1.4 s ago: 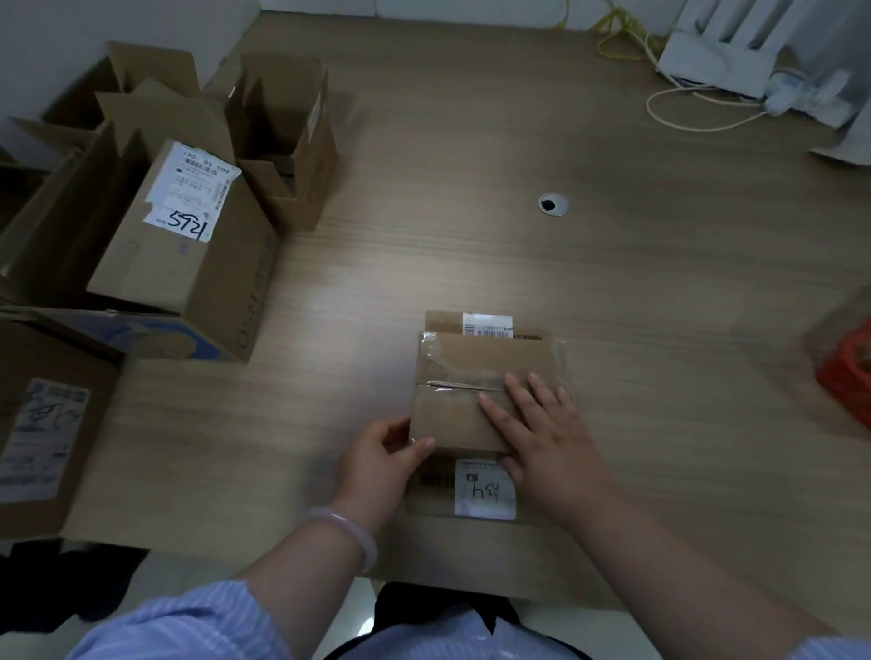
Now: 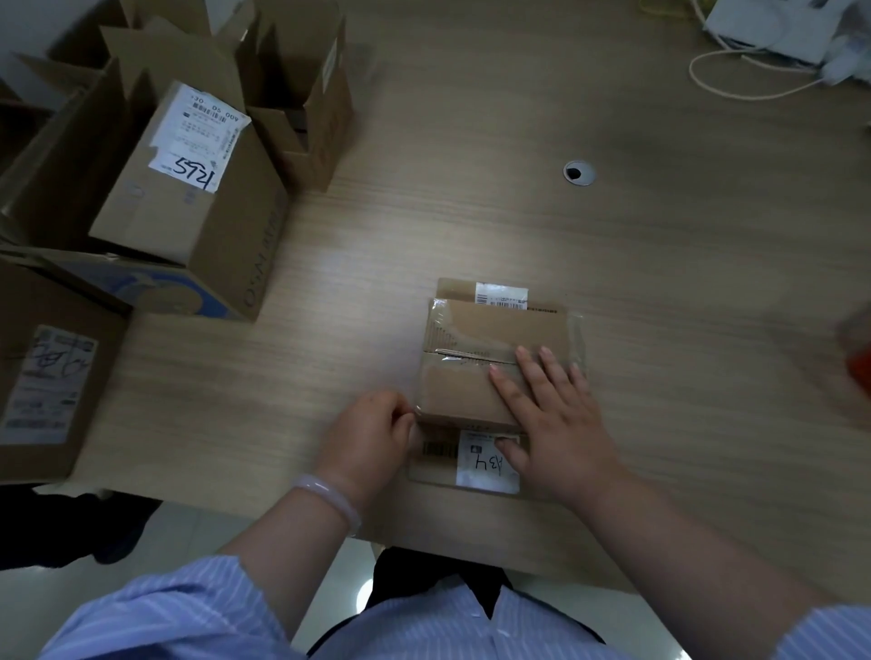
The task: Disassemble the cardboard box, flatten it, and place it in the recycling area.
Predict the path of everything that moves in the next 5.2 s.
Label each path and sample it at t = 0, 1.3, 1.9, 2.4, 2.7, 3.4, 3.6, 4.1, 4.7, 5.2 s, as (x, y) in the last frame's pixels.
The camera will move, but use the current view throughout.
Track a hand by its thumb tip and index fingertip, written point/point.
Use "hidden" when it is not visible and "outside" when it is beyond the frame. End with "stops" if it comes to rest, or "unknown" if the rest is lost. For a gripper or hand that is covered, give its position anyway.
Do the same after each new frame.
clear packing tape: (456, 351) (454, 350) (453, 351) (452, 363) (446, 365) (443, 370) (443, 370) (438, 372) (439, 368) (437, 357)
left hand: (409, 413)/(409, 418) (427, 409)/(411, 418) (414, 406)/(409, 416) (386, 382)/(380, 388) (412, 400)/(410, 388) (411, 376)/(416, 375) (421, 383)/(414, 364) (400, 370)/(402, 377) (402, 375)/(405, 363) (408, 349)/(413, 342)
right hand: (498, 445)/(500, 365) (496, 446)/(499, 365) (497, 446)/(499, 366) (504, 459)/(496, 375) (504, 460)/(496, 376) (496, 406)/(492, 382) (494, 408)/(488, 368) stops

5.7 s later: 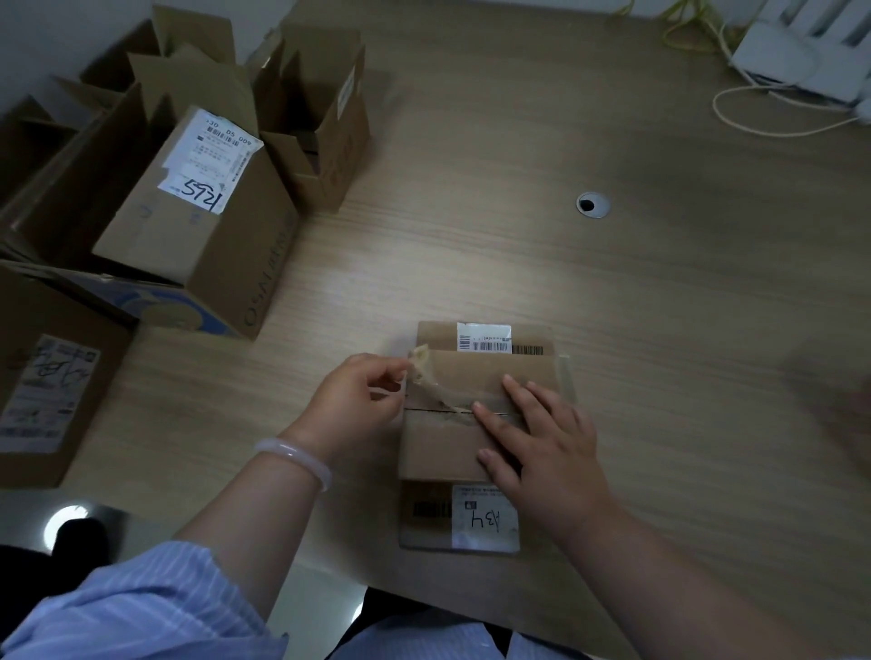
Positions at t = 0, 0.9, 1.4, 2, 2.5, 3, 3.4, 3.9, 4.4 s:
clear packing tape: (430, 376) (434, 370) (438, 369) (444, 418) (462, 420) (531, 385) (481, 413) (510, 408) (519, 406)
left hand: (398, 394)/(411, 364) (396, 378)/(414, 348) (402, 350)/(407, 351) (446, 405)/(448, 390) (456, 425)/(462, 404) (449, 437)/(446, 401) (445, 441)/(446, 406) (466, 439)/(453, 396) (467, 441)/(453, 396)
right hand: (485, 450)/(482, 410) (484, 449)/(482, 408) (484, 450)/(482, 409) (483, 448)/(484, 407) (472, 417)/(476, 416) (544, 362)/(549, 364) (484, 414)/(483, 390) (527, 390)/(522, 386) (515, 408)/(516, 401)

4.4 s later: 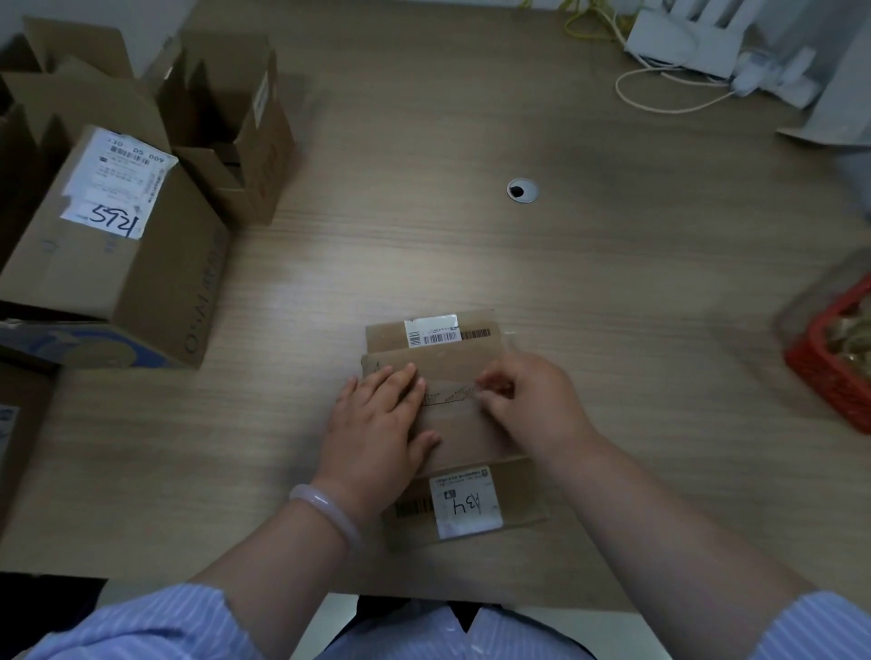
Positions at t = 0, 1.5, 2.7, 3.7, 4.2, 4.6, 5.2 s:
small SIBIONICS cardboard box: (442, 416) (453, 416) (456, 417) (455, 416) (460, 418) stops
clear packing tape: (479, 391) (515, 386) (511, 388) (499, 392) (546, 364) (531, 342) (510, 349)
left hand: (434, 432)/(415, 391) (460, 417)/(439, 374) (460, 418)/(438, 374) (460, 420)/(440, 375) (462, 428)/(448, 385) (463, 434)/(452, 388) (464, 433)/(453, 389)
right hand: (476, 393)/(476, 386) (542, 385)/(534, 384) (557, 437)/(568, 446) (527, 400)/(506, 375) (565, 363)/(562, 349) (560, 345)/(548, 330) (528, 354)/(522, 332)

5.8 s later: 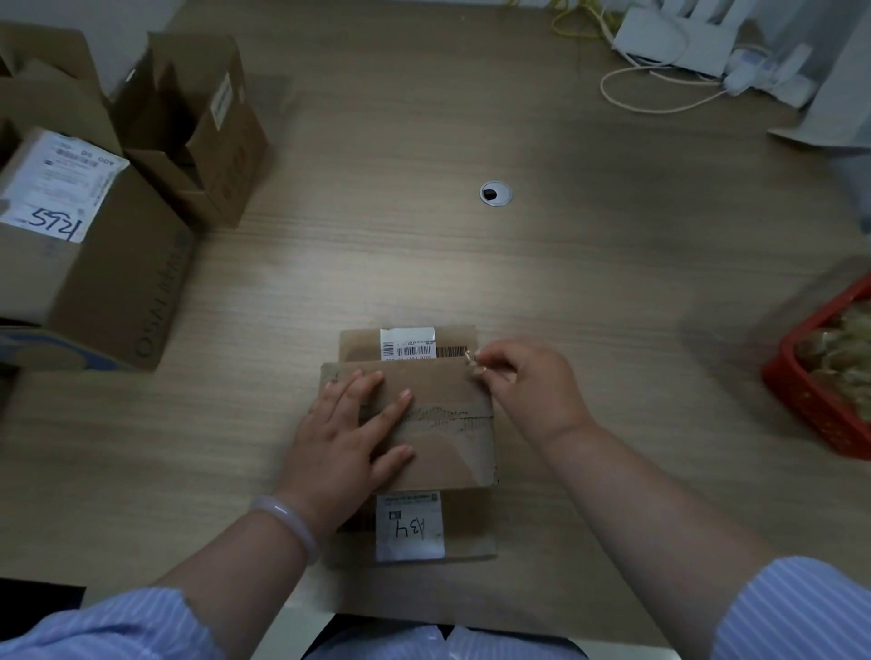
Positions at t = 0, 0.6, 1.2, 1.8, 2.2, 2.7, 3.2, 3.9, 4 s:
small SIBIONICS cardboard box: (408, 434) (410, 435) (484, 439) (479, 443) (473, 437) (463, 432) (451, 412) (462, 353) (469, 322)
clear packing tape: (474, 362) (545, 357) outside (653, 293) stops
left hand: (405, 446)/(400, 400) (411, 446)/(402, 398) (499, 446)/(470, 402) (442, 431)/(402, 362) (411, 426)/(399, 404) (394, 402)/(410, 392) (459, 424)/(392, 367) (337, 390)/(364, 335) (338, 384)/(364, 343)
right hand: (477, 370)/(476, 358) (552, 366)/(555, 344) outside (628, 390)/(617, 401) (541, 430)/(558, 419) (550, 423)/(528, 407) (466, 434)/(521, 371) (583, 365)/(577, 309) (586, 370)/(588, 308)

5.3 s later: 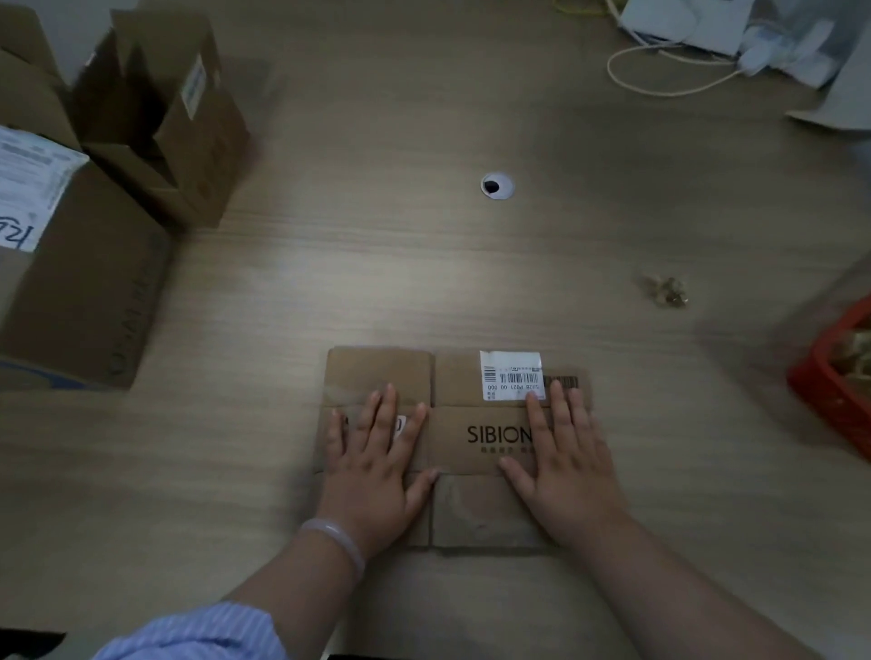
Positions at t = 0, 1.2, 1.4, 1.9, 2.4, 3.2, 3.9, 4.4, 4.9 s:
small SIBIONICS cardboard box: (456, 449) (497, 550) outside outside hidden outside outside hidden hidden
left hand: (431, 469)/(415, 407) (402, 487)/(374, 419) (471, 527)/(471, 429) outside outside outside outside outside unknown
right hand: (505, 449)/(537, 400) (606, 582)/(676, 570) outside outside unknown

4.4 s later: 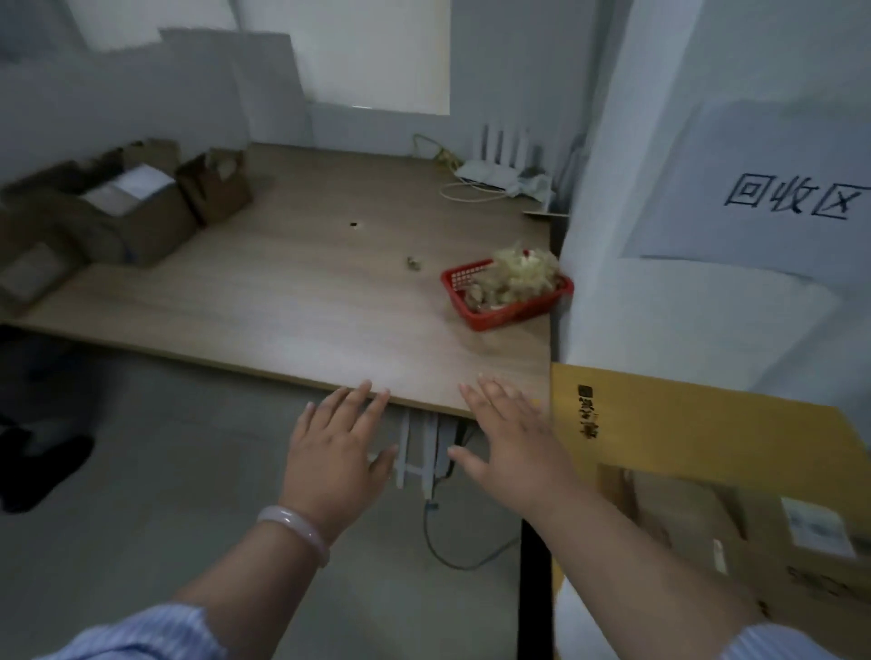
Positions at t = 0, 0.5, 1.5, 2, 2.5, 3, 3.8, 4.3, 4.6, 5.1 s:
OSM cardboard box with blue print: (133, 218) (133, 218) (133, 218) (131, 211) (132, 210) (213, 242) (237, 250) (246, 223) (252, 231) (275, 272)
left hand: (393, 451)/(383, 400) (145, 350)/(135, 314) (112, 211)/(96, 188) (107, 189)/(102, 190) (98, 186)/(98, 176) (123, 198)/(138, 191) (157, 232)/(151, 208) (160, 176)/(161, 164) (169, 178)/(163, 160) (198, 199)/(207, 204)
right hand: (450, 438)/(464, 372) (194, 329)/(209, 270) (148, 207)/(160, 177) (158, 209)/(173, 185) (162, 210)/(174, 190) (189, 217)/(219, 206) (225, 239)/(247, 221) (235, 197)/(253, 187) (242, 191)/(261, 174) (273, 212)/(292, 216)

